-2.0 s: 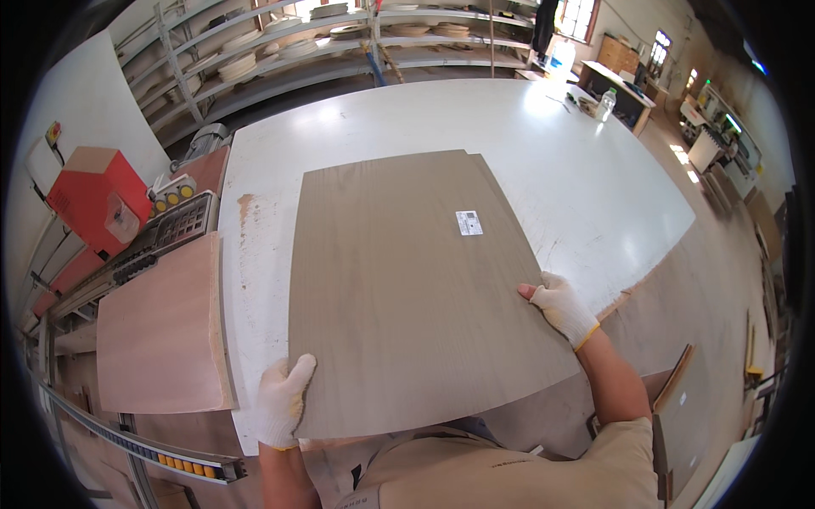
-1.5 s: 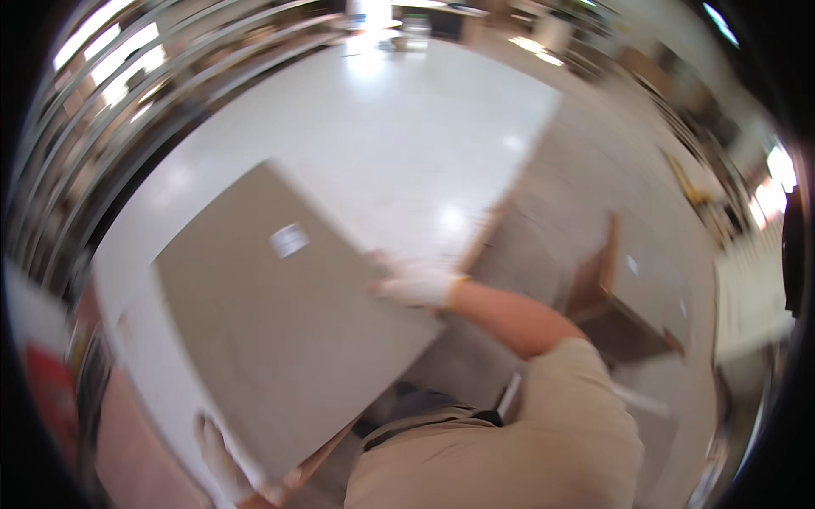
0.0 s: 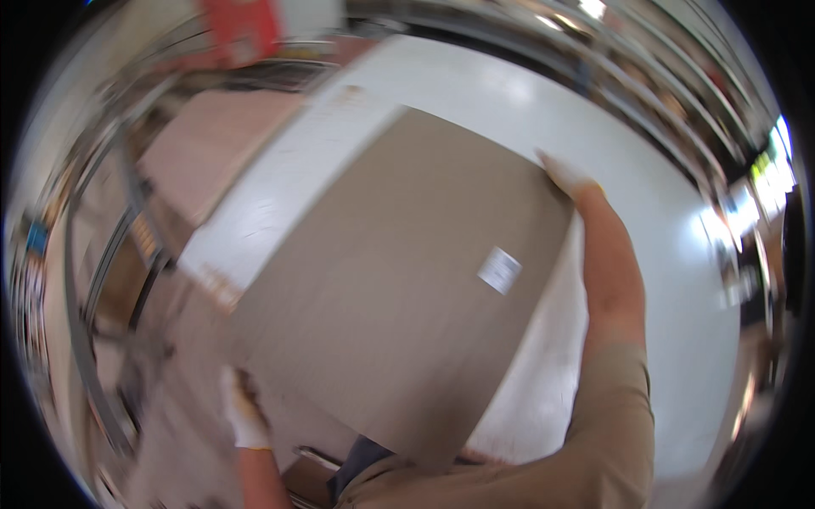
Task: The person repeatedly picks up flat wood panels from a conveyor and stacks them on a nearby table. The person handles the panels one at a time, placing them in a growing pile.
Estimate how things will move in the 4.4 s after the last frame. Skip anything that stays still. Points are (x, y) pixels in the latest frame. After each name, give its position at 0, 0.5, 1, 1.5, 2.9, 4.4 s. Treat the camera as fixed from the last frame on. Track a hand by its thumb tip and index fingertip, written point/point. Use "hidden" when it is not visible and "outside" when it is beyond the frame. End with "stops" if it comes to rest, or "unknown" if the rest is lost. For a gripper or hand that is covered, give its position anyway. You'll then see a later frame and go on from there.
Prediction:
stack of large gray-brown wood panels: (401, 280) (420, 247) (424, 357) (422, 361) outside outside
left hand: (228, 370)/(240, 363) (356, 389)/(359, 367) (344, 490)/(354, 472) (356, 498)/(366, 480) outside outside
right hand: (541, 158)/(548, 160) (534, 150)/(536, 161) (579, 260)/(566, 268) (531, 221)/(511, 215) outside outside

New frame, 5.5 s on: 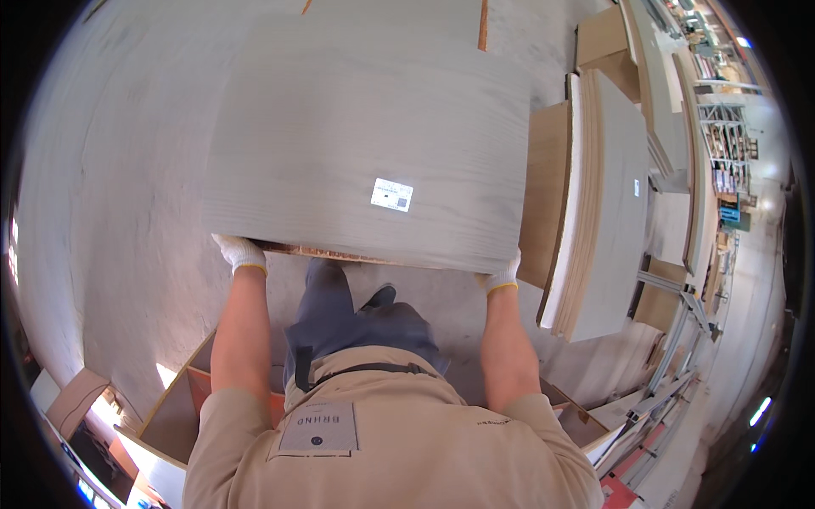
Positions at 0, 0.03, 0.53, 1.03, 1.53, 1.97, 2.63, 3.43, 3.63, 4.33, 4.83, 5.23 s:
stack of large gray-brown wood panels: (369, 159) (369, 159) (374, 147) (379, 140) (402, 148) (402, 148) (402, 148) (402, 148) (402, 148) (402, 148) hidden hidden
stack of small gray-brown wood panels: (395, 19) (395, 19) (395, 19) (395, 19) (392, 28) (391, 30) (404, 18) (438, 4) (438, 4) hidden hidden hidden
left hand: (213, 215)/(226, 203) (213, 216)/(226, 204) (187, 214)/(205, 210) (282, 30)/(270, 27) (329, 27)/(308, 40) (337, 28)/(318, 39) (342, 15)/(315, 15) outside (352, 28)/(350, 33) (582, 269)/(581, 259) (604, 341)/(606, 339) (617, 371)/(618, 369)
right hand: (516, 241)/(495, 225) (515, 240)/(494, 225) (506, 254)/(494, 251) (504, 100)/(513, 94) (456, 51)/(462, 66) (458, 46)/(461, 62) (464, 38)/(465, 55) (546, 123)/(556, 113) (652, 266)/(671, 246) outside (539, 398)/(538, 400) (643, 415)/(645, 418)

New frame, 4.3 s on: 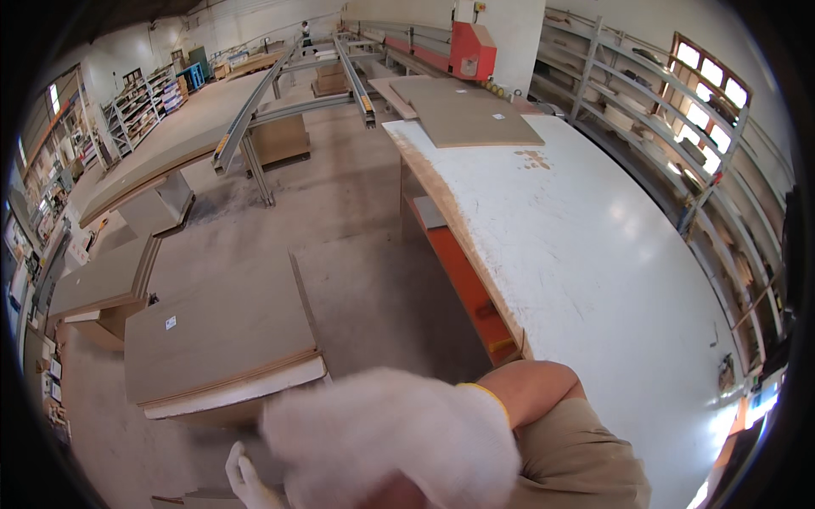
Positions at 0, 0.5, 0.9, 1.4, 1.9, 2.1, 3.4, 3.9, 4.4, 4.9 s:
gray-brown wood panel with label: (478, 123) (478, 123) (478, 123) (478, 123) (478, 123) (473, 123) (508, 170) (508, 171) (482, 109) (482, 109)
left hand: (246, 452)/(243, 439) (287, 335)/(286, 327) (318, 249)/(318, 244) (372, 187)/(371, 183) (373, 156)/(375, 154) (364, 146)/(363, 148) (390, 150)/(390, 153) (392, 129)/(390, 130) (325, 36)/(328, 33) (323, 62)/(324, 54)
right hand: outside (401, 306)/(404, 303) (329, 196)/(330, 188) (374, 68)/(372, 71) (361, 84)/(353, 82) (442, 114)/(446, 105) (511, 185)/(517, 175) (516, 190)/(520, 180) (497, 108)/(500, 111) (362, 48)/(361, 44)

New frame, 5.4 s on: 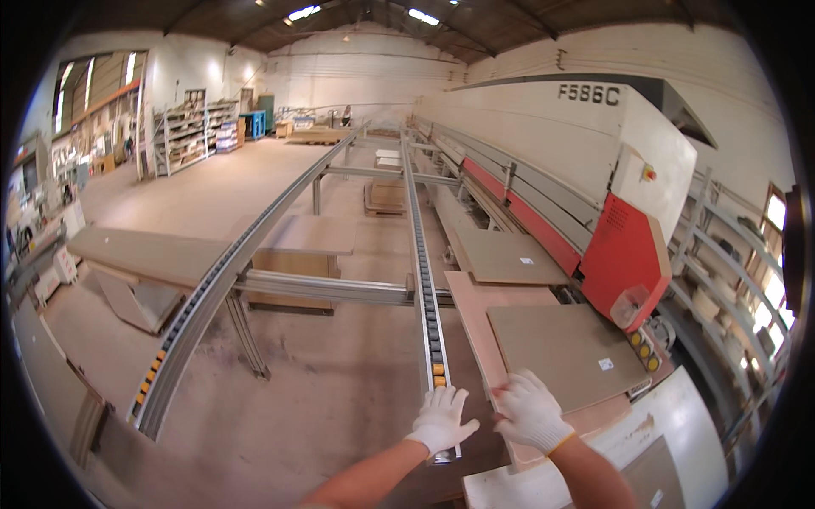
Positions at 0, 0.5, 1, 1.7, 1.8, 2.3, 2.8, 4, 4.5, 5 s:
gray-brown wood panel with label: (567, 354) (574, 377) (599, 425) outside outside outside outside outside hidden hidden
gray-brown wood panel with label: (509, 257) (509, 257) (509, 257) (509, 257) (509, 257) (509, 257) (578, 368) (632, 468) outside outside
left hand: (474, 423)/(462, 396) (470, 428)/(462, 404) (475, 432)/(465, 410) (513, 457)/(525, 462) (517, 480)/(523, 479) (558, 507)/(559, 490) (540, 412)/(532, 393) (556, 406)/(544, 418) (573, 497)/(552, 503) outside/(578, 493)
right hand: (501, 414)/(495, 393) (590, 435)/(596, 436) (618, 474)/(613, 470) unknown

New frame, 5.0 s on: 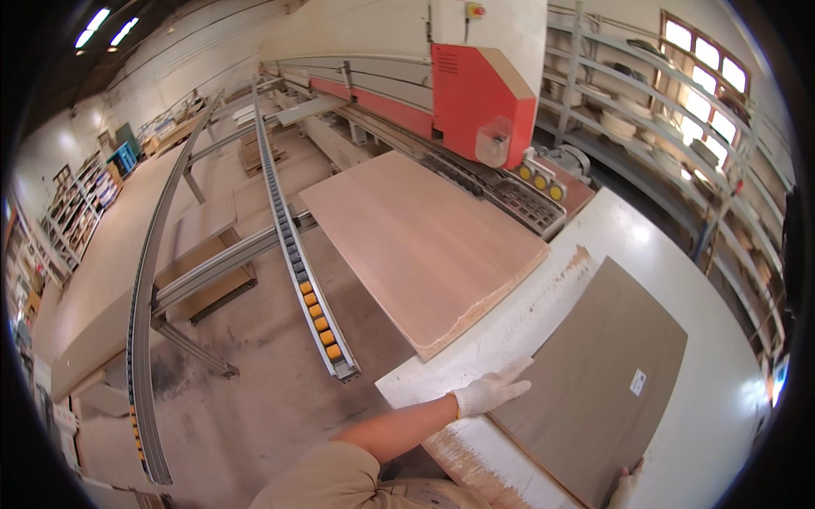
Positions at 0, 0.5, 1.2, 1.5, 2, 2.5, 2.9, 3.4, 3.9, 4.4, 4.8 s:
gray-brown wood panel with label: (309, 111) (309, 111) (309, 111) (309, 111) (309, 111) (309, 111) (309, 111) (309, 111) (448, 222) (475, 228) (533, 251)
left hand: (527, 385)/(529, 358) (530, 384)/(531, 353) (534, 384)/(535, 354) (536, 384)/(536, 354) (536, 385)/(535, 353) (536, 386)/(537, 353) (536, 386)/(536, 353) (516, 356)/(517, 337) (452, 294)/(436, 275) (447, 267)/(444, 257) (421, 234)/(416, 251)
right hand: (629, 462)/(641, 448) (623, 465)/(635, 453) (623, 463)/(634, 449) (622, 461)/(632, 448) (621, 460)/(631, 447) (620, 460)/(630, 447) (620, 461)/(629, 447) (624, 465)/(636, 453) (518, 344)/(526, 331) (502, 317)/(511, 327) (564, 335)/(575, 343)

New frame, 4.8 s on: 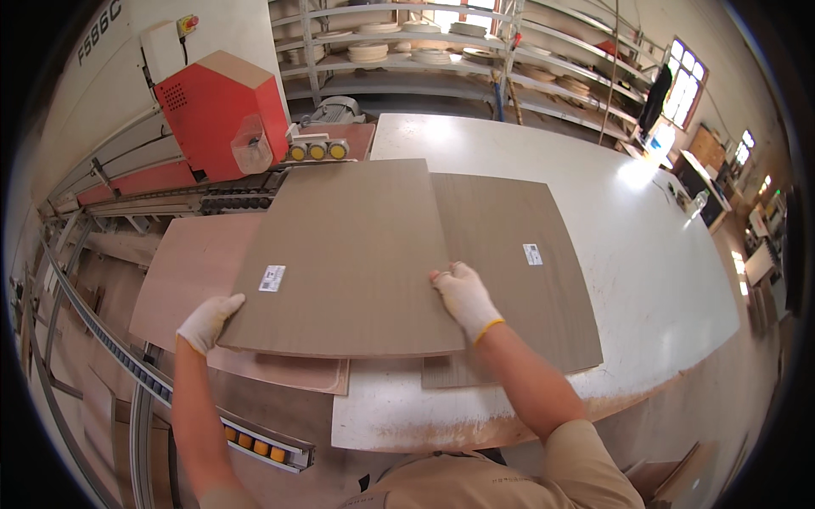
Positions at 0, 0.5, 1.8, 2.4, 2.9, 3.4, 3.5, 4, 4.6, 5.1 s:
gray-brown wood panel with label: (346, 261) (493, 285) (576, 240) (638, 361) hidden (687, 494) (685, 491) (662, 501) (677, 501) (685, 503)
left hand: (241, 291)/(250, 308) (369, 324)/(366, 346) (365, 433)/(363, 412) (464, 424)/(426, 447) (500, 496)/(494, 479) outside/(507, 497) outside/(510, 504) outside (689, 489)/(674, 500) (702, 458)/(695, 465)
right hand: (434, 273)/(448, 267) (564, 304)/(563, 305) (490, 175)/(491, 177) (506, 189)/(510, 195) (575, 271)/(573, 275) (562, 281)/(545, 283) (560, 286)/(541, 287) (540, 330)/(514, 326) outside outside

